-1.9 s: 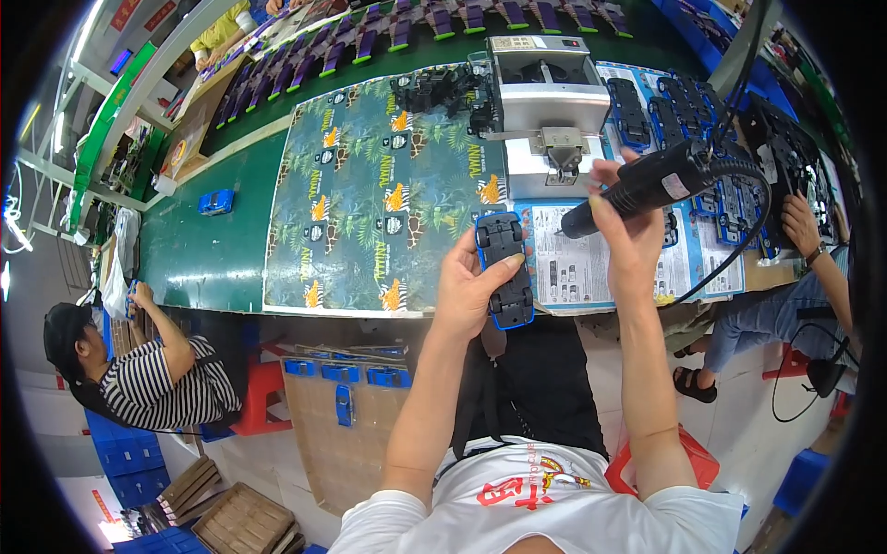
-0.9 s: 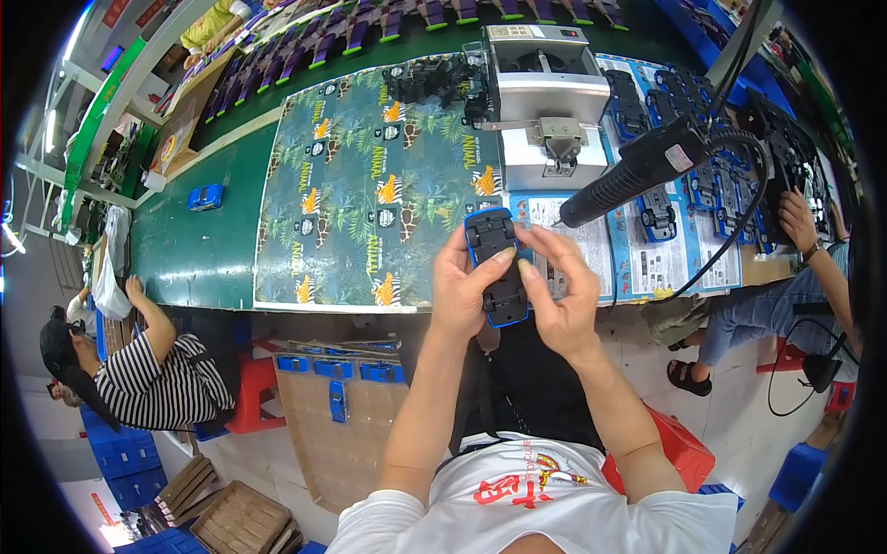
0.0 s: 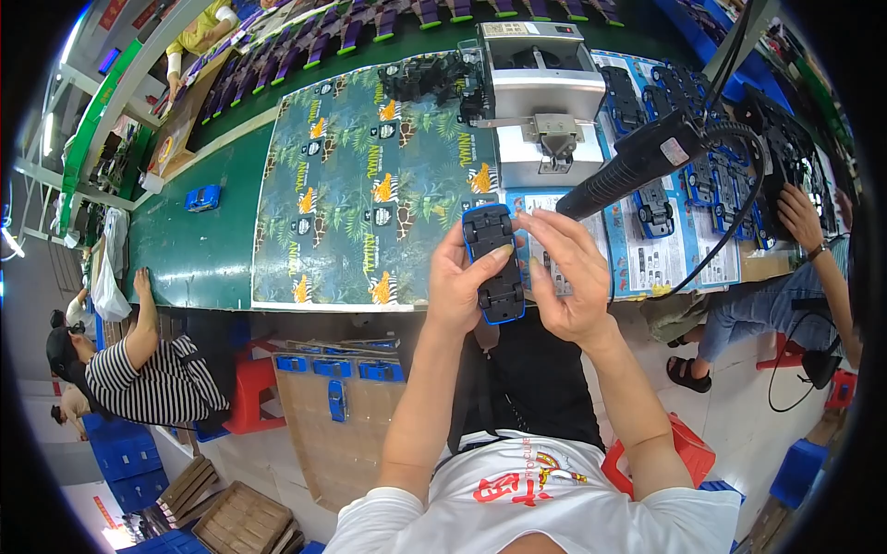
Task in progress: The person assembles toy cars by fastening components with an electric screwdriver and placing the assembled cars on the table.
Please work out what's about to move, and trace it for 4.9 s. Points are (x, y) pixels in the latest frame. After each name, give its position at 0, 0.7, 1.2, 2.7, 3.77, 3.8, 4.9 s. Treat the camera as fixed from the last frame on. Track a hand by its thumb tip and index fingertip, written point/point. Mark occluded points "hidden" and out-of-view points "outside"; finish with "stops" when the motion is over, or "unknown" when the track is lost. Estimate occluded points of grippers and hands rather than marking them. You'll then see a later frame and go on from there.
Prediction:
blue toy car: (495, 265) (487, 256) (489, 258) (455, 381) (464, 390) (464, 390) (424, 355)
left hand: (507, 254)/(499, 218) (484, 232)/(486, 210) (488, 234)/(487, 211) (458, 364)/(454, 341) (472, 374)/(466, 343) (471, 373)/(465, 343) (433, 335)/(419, 295)
right hand: (544, 259)/(532, 228) (542, 299)/(527, 277) (545, 301)/(532, 283) (503, 397)/(488, 388) (509, 370)/(493, 360) (511, 368)/(495, 357) (540, 335)/(530, 321)

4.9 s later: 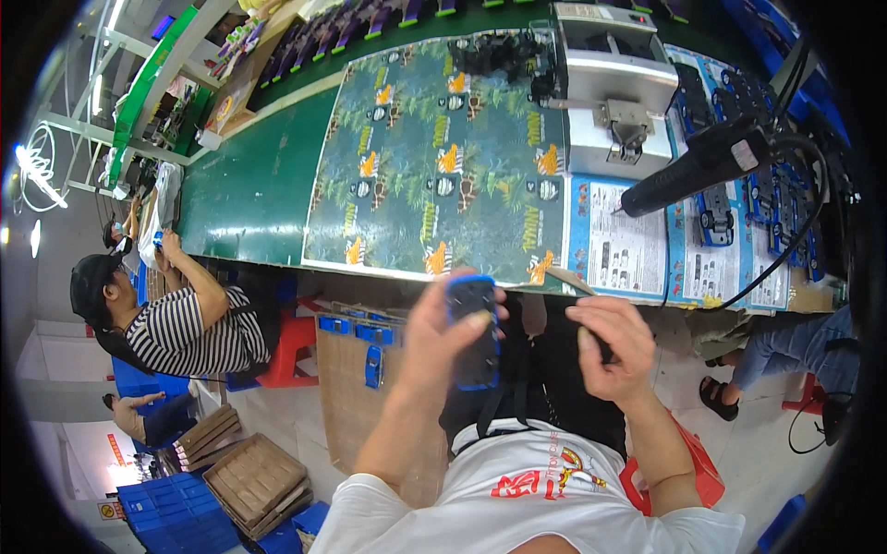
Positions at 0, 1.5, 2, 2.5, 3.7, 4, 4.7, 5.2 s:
black electric screwdriver: (696, 169) hidden hidden (765, 229) (722, 220) (767, 188) (684, 62) (733, 141)
blue toy car: (473, 332) (426, 81) stops
blue toy car: (715, 216) hidden hidden (548, 225) (515, 263) (520, 267) stops
left hand: (485, 313)/(476, 271) (722, 195)/(694, 142) (721, 201)/(693, 140) (561, 206)/(548, 172) (524, 234)/(532, 220) (530, 236)/(536, 224) (534, 235)/(537, 221) (536, 232)/(538, 216)

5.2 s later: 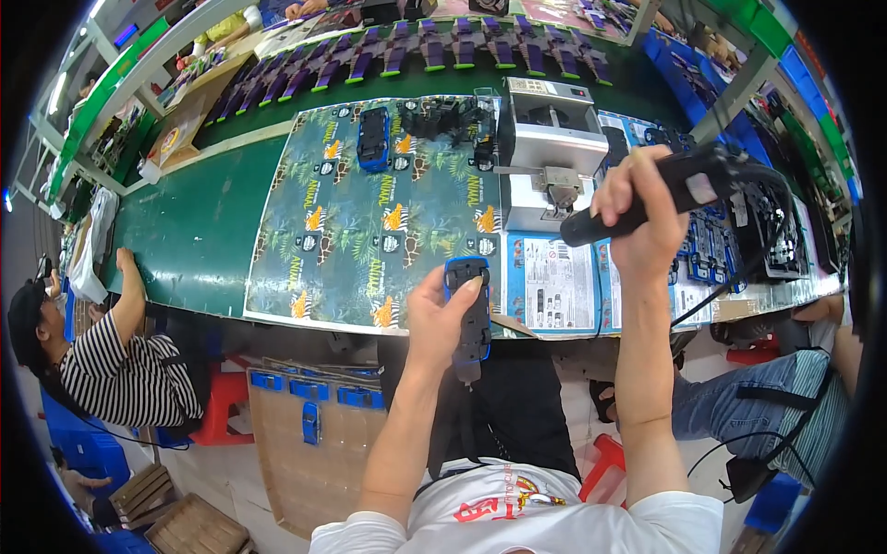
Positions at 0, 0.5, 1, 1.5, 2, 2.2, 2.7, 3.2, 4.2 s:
black electric screwdriver: (654, 194) (674, 185) (608, 124) (603, 255) (583, 262) (574, 281) (594, 293) (689, 207) (617, 277)
blue toy car: (468, 310) (476, 294) (485, 294) (448, 300) (440, 289) (446, 287) (488, 300) (481, 268) (488, 275)
left hand: (476, 282)/(476, 268) (478, 284)/(477, 270) (477, 284)/(476, 270) (483, 283)/(484, 270) (482, 285)/(483, 272) (487, 287)/(486, 272) (487, 291)/(484, 272) (445, 267)/(443, 243) (474, 277)/(452, 239)
right hand: (635, 159)/(634, 167) (662, 142)/(661, 148) (561, 100)/(573, 130) (603, 235)/(592, 226) (575, 250)/(576, 237) (529, 279)/(555, 263) (541, 292)/(557, 268) (671, 174)/(670, 172) (579, 270)/(576, 261)

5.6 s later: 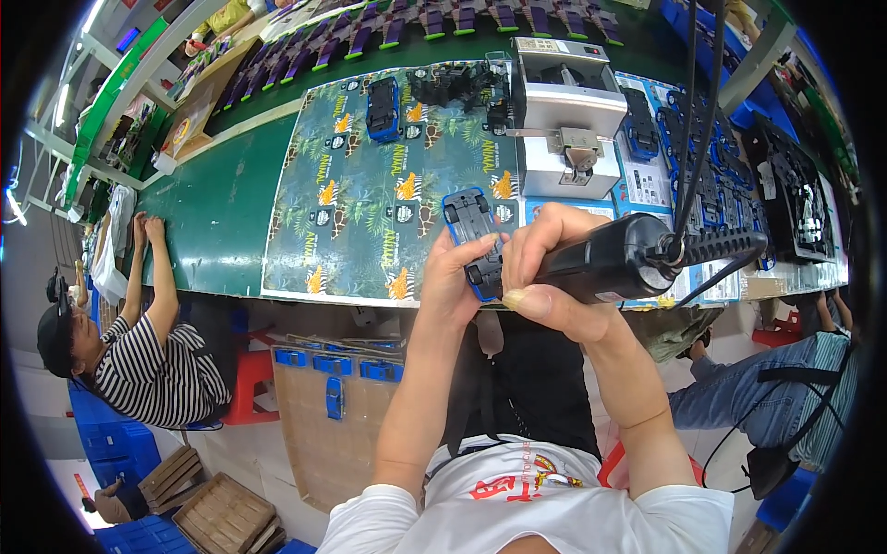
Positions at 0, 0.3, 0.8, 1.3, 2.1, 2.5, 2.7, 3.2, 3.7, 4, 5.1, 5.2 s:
black electric screwdriver: (593, 263) (649, 274) (681, 266) (716, 308) (758, 335) (710, 312) (703, 307) (667, 238) (659, 194) stops
blue toy car: (477, 244) (461, 244) (313, 215) (139, 274) stops
blue toy car: (684, 205) (684, 205) (684, 205) (684, 205) (624, 249) (523, 290) (521, 298) (533, 306) (557, 308) (571, 301) (552, 319) (530, 299)
left hand: (488, 238)/(483, 217) (452, 211)/(476, 205) (355, 255)/(340, 190) (596, 264)/(598, 238) (622, 228)/(615, 212) (508, 240)/(538, 253) (518, 251)/(537, 258) (540, 277)/(546, 274) (558, 290)/(558, 277) (572, 306)/(557, 278) (554, 308)/(547, 276) (539, 281)/(536, 257)
right hand: (508, 302)/(526, 273) (626, 317)/(618, 257) (690, 267)/(675, 242) (712, 330)/(701, 295) (757, 358)/(750, 320) (718, 329)/(705, 296) (709, 322)/(696, 291) (635, 220)/(649, 205) (578, 312)/(615, 273) (540, 309)/(569, 259) (564, 286)/(562, 267) (634, 276)/(638, 256)

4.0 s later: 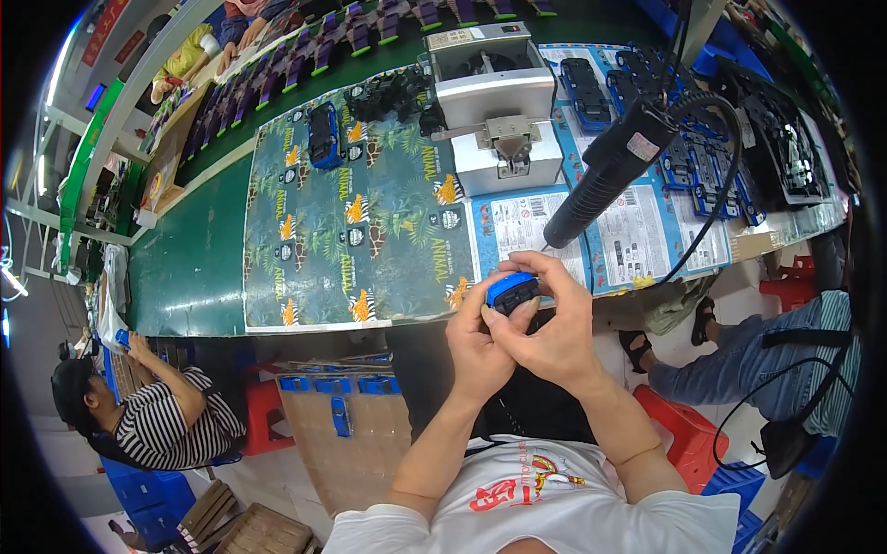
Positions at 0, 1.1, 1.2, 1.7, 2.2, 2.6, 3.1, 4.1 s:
black electric screwdriver: (613, 172) (613, 172) (613, 172) (619, 148) (546, 73) (576, 111) (548, 172) (567, 209)
blue toy car: (516, 307) (482, 329) (452, 313) (430, 274) (430, 267) (415, 283) (401, 282) (407, 281)
left hand: (532, 306)/(512, 279) (510, 312)/(500, 278) (489, 286)/(484, 261) (470, 235)/(469, 226) (476, 234)/(473, 222) (479, 231)/(476, 221) (483, 234)/(481, 222) (461, 232)/(462, 222)
right hand: (495, 315)/(518, 258) (515, 288)/(511, 269) (590, 267)/(590, 245) (598, 111)/(589, 100) (465, 60)/(489, 75) (519, 75)/(530, 90) (507, 150)/(506, 140) (511, 194)/(524, 177)

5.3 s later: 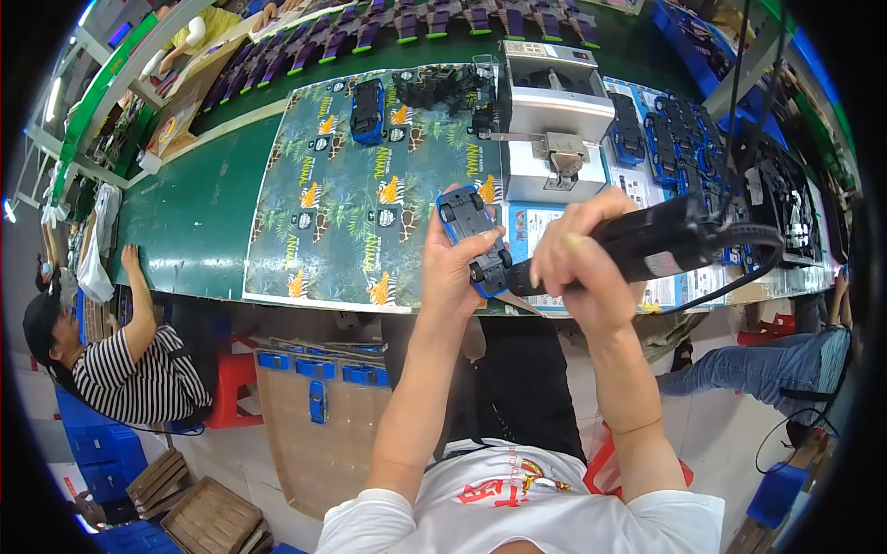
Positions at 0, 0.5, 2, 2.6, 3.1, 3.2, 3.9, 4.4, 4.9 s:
black electric screwdriver: (619, 251) (601, 254) (708, 275) (752, 344) (747, 348) (748, 344) (771, 311) (645, 118) (665, 193)
blue toy car: (475, 242) (465, 232) (227, 176) stops
blue toy car: (693, 197) (693, 197) (693, 197) (697, 191) (700, 203) (698, 201) (598, 264) (498, 263) (500, 272)
left hand: (494, 237)/(458, 188) (489, 237)/(478, 209) (503, 285)/(508, 265) (691, 219)/(666, 203) (702, 232)/(675, 216) (705, 221)/(673, 208) (610, 259)/(600, 232) (496, 233)/(504, 230) (516, 245)/(516, 235)
right hand: (565, 246)/(579, 236) (534, 263)/(562, 246) (682, 260)/(690, 252) (714, 359)/(726, 324) (723, 353)/(725, 326) (727, 349)/(727, 324) (787, 304)/(779, 283) (585, 81)/(596, 107) (656, 154)/(649, 144)

